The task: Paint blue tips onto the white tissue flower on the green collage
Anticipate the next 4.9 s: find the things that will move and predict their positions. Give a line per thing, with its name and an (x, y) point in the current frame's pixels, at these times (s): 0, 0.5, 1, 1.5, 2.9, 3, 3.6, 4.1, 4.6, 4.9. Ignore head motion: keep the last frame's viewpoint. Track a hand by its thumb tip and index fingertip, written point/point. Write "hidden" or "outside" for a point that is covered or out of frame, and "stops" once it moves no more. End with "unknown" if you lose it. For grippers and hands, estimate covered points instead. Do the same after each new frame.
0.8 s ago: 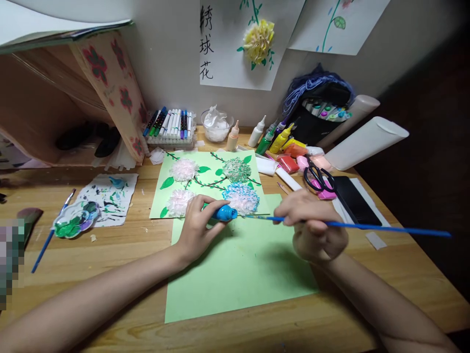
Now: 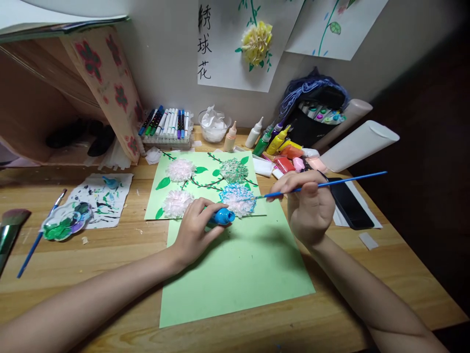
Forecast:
thin blue paintbrush: (320, 185) (279, 201) (276, 199) (275, 199) (295, 201) (309, 205) (304, 211) (294, 200) (287, 186) (281, 188)
right hand: (308, 183)/(283, 192) (273, 198)/(261, 200) (269, 198)/(259, 199) (276, 197)/(265, 199) (288, 196)/(277, 199) (304, 202)/(287, 204) (295, 210)/(277, 218) (291, 197)/(275, 207) (285, 180)/(272, 188) (281, 184)/(268, 192)

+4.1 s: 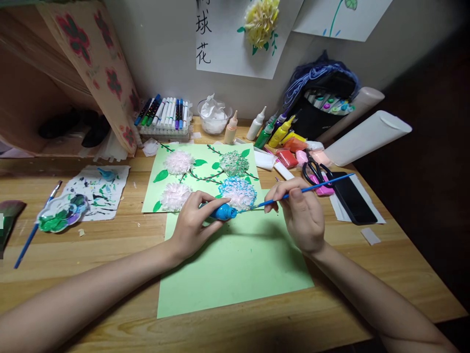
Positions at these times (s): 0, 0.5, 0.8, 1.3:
thin blue paintbrush: (297, 193) (289, 179) (283, 182) (281, 182)
right hand: (293, 190)/(276, 200) (288, 173)/(273, 181) (283, 177)/(269, 186) (281, 176)/(268, 185)

